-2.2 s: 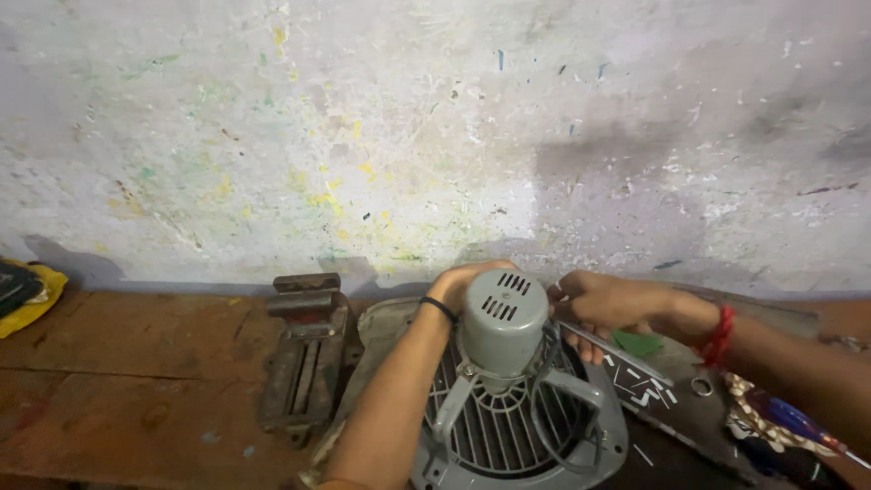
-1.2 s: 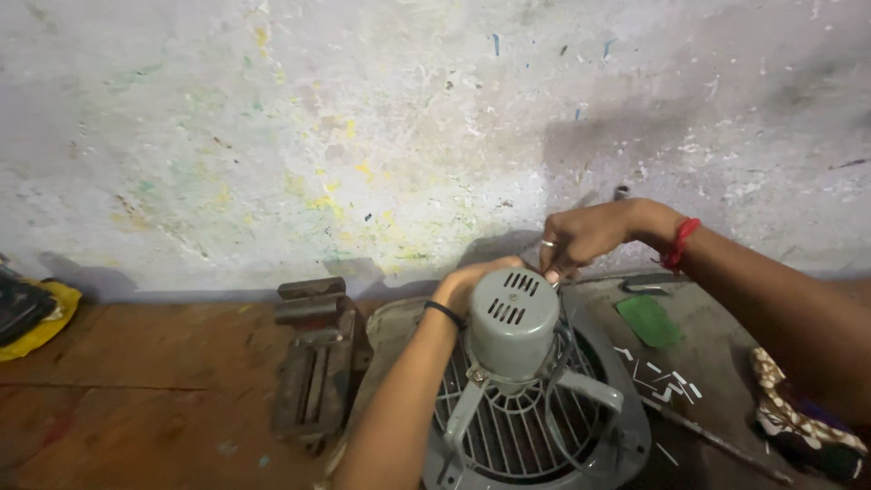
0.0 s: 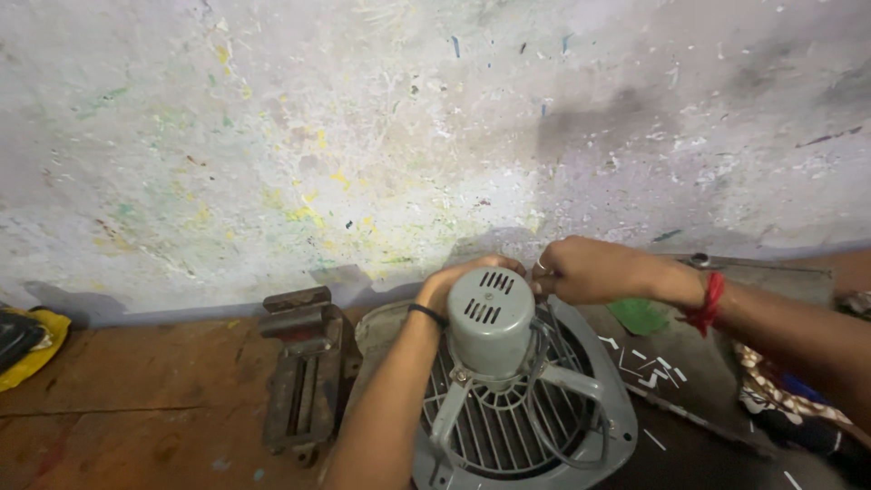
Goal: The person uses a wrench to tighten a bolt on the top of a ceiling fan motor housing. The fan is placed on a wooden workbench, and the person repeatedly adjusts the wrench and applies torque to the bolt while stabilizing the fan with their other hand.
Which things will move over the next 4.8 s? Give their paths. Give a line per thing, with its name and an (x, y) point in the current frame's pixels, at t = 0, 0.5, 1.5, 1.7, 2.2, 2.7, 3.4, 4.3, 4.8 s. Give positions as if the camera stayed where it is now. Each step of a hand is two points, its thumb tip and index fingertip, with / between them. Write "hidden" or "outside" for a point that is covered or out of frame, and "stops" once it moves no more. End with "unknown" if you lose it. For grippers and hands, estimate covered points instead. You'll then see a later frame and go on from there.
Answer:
silver ring wrench: (637, 272) (575, 232) (622, 286) (627, 273) (551, 229) (548, 239) (558, 241) (601, 262) (569, 241)
left hand: (505, 262)/(521, 272) (501, 264)/(518, 279) (518, 281)/(524, 290) (510, 263)/(527, 275) (508, 265)/(518, 273) (518, 274)/(523, 287) (512, 266)/(523, 278) (511, 265)/(521, 274) (507, 263)/(516, 281)
right hand: (539, 291)/(541, 296) (530, 285)/(530, 282) (534, 294)/(531, 289) (538, 295)/(535, 292) (527, 283)/(523, 281) (526, 287)/(516, 280) (534, 294)/(530, 280) (537, 297)/(532, 288) (531, 290)/(525, 285)

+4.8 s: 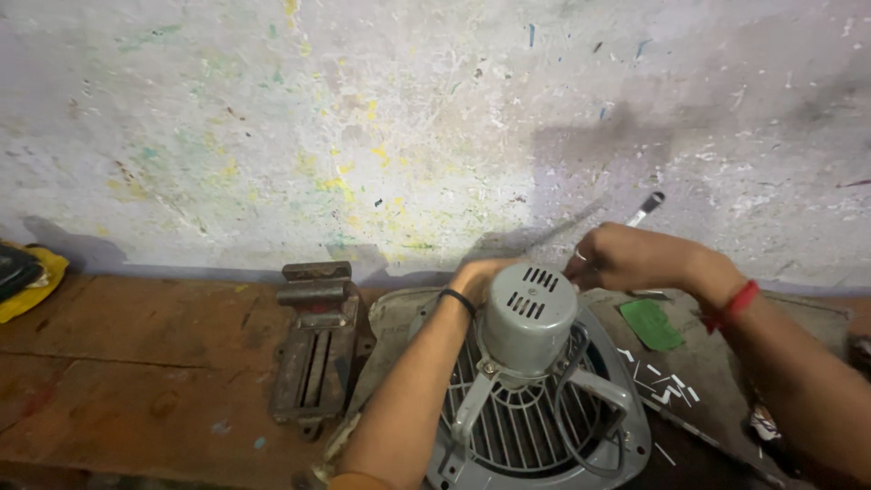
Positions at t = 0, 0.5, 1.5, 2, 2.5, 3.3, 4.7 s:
silver ring wrench: (616, 242) (613, 249) (636, 256) (626, 256) (620, 255) (646, 279) (632, 263)

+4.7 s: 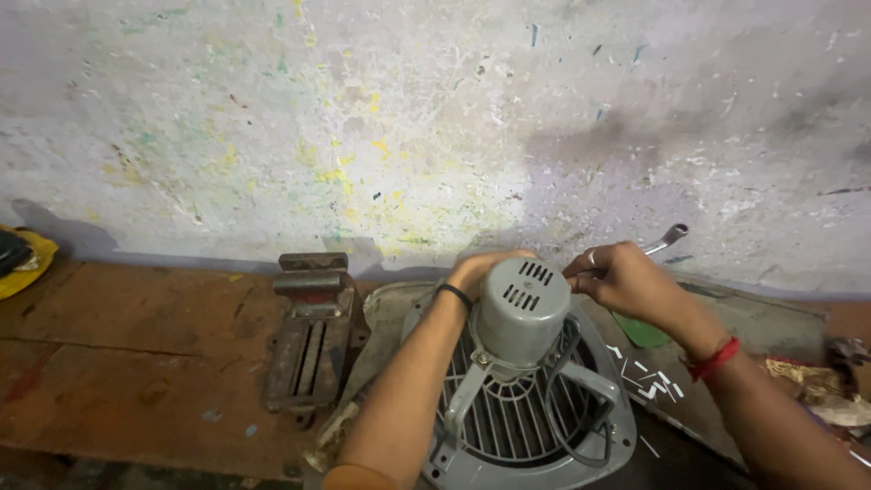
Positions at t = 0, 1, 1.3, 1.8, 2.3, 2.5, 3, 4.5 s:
silver ring wrench: (627, 261) (655, 310) (654, 277) (633, 249) (629, 232) (632, 230) (617, 229) (640, 250)
left hand: (529, 256)/(539, 267) (526, 258)/(536, 268) (526, 262)/(534, 276) (533, 269)/(543, 283) (537, 268)/(545, 281) (527, 263)/(539, 276) (525, 264)/(534, 273) (544, 278)/(545, 290)

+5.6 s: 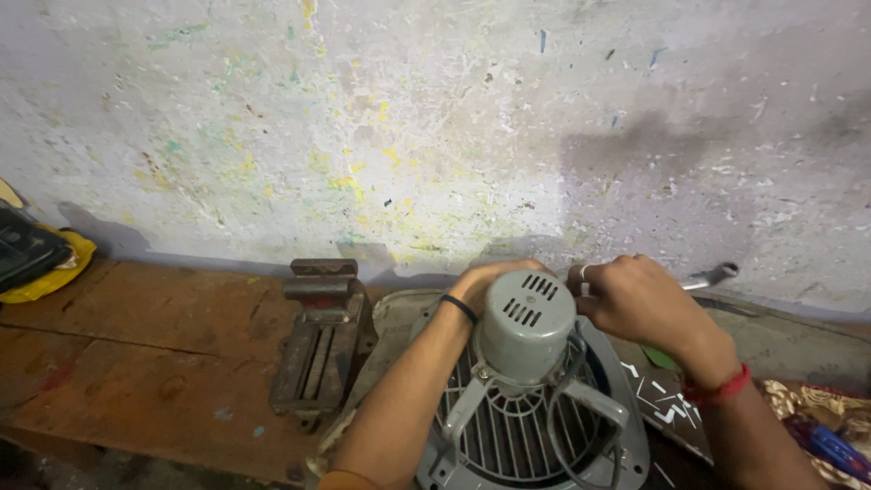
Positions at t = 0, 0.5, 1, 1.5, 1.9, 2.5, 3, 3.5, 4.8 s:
silver ring wrench: (657, 289) (749, 366) (750, 440) (795, 448) (795, 448) hidden hidden hidden hidden
dark tubular socket spanner: (683, 448) (683, 448) (686, 459) (740, 355) (650, 244) (626, 244) (599, 258) (570, 259) (640, 242)
right hand: (576, 304)/(566, 290) (680, 346)/(683, 343) (679, 460)/(686, 444) (746, 332)/(739, 334) (596, 232)/(607, 214) (585, 247)/(601, 226) (588, 252)/(583, 242) (590, 245)/(591, 236) (593, 235)/(591, 231)

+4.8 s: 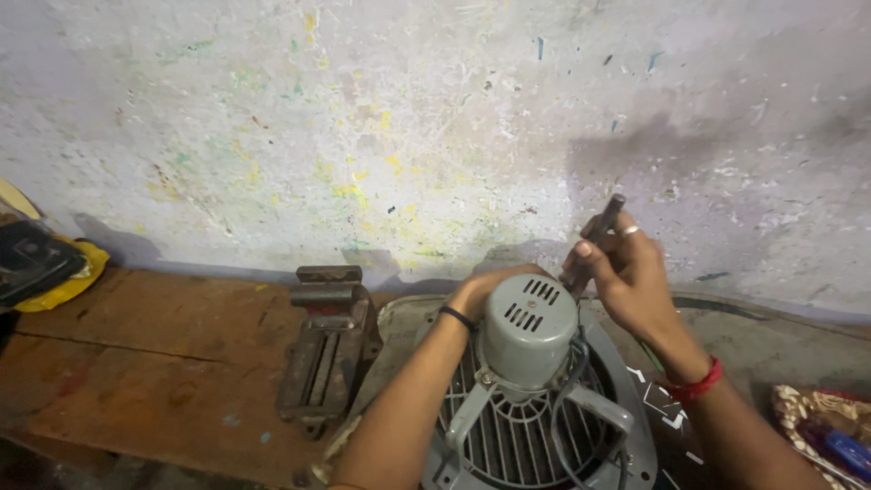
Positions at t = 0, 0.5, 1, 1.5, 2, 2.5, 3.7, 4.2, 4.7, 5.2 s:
dark tubular socket spanner: (596, 245) (604, 242) (596, 244) (609, 244) (599, 247) (622, 241) (583, 241) (605, 238) (585, 243) (609, 249)
left hand: (551, 287)/(555, 303) (551, 284)/(561, 300) (551, 286)/(556, 303) (540, 277)/(552, 287) (544, 278)/(557, 287) (545, 278)/(555, 286) (552, 287)/(556, 306) (542, 276)/(554, 286) (545, 284)/(558, 293) (539, 276)/(549, 283)
right hand: (587, 239)/(586, 235) (588, 237)/(591, 235) (585, 244)/(587, 239) (590, 242)/(590, 239) (590, 245)/(590, 242) (610, 233)/(607, 230) (577, 251)/(574, 251) (585, 247)/(579, 244) (567, 262)/(566, 259) (597, 243)/(594, 245)

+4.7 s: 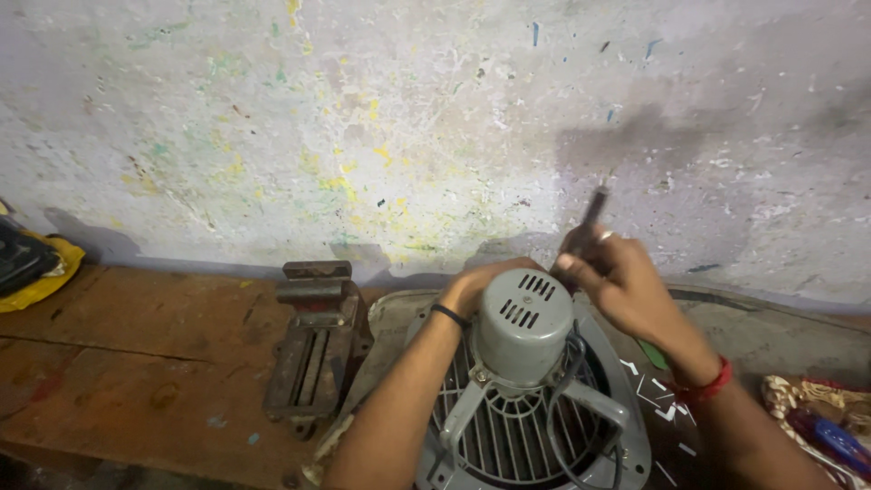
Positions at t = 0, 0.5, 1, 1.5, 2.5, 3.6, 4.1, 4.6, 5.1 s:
dark tubular socket spanner: (582, 235) (607, 242) (598, 231) (556, 224) (486, 237) (495, 228) (493, 230) stops
left hand: (539, 277)/(551, 286) (532, 269)/(542, 276) (543, 271)/(543, 273) (517, 263)/(526, 266) (492, 230)/(500, 245) (497, 279)/(500, 275) stops
right hand: (563, 255)/(562, 252) (594, 235)/(591, 238) (587, 232)/(582, 232) (546, 261)/(545, 260) (482, 249)/(473, 253) (490, 244)/(482, 246) (483, 248)/(477, 248) stops

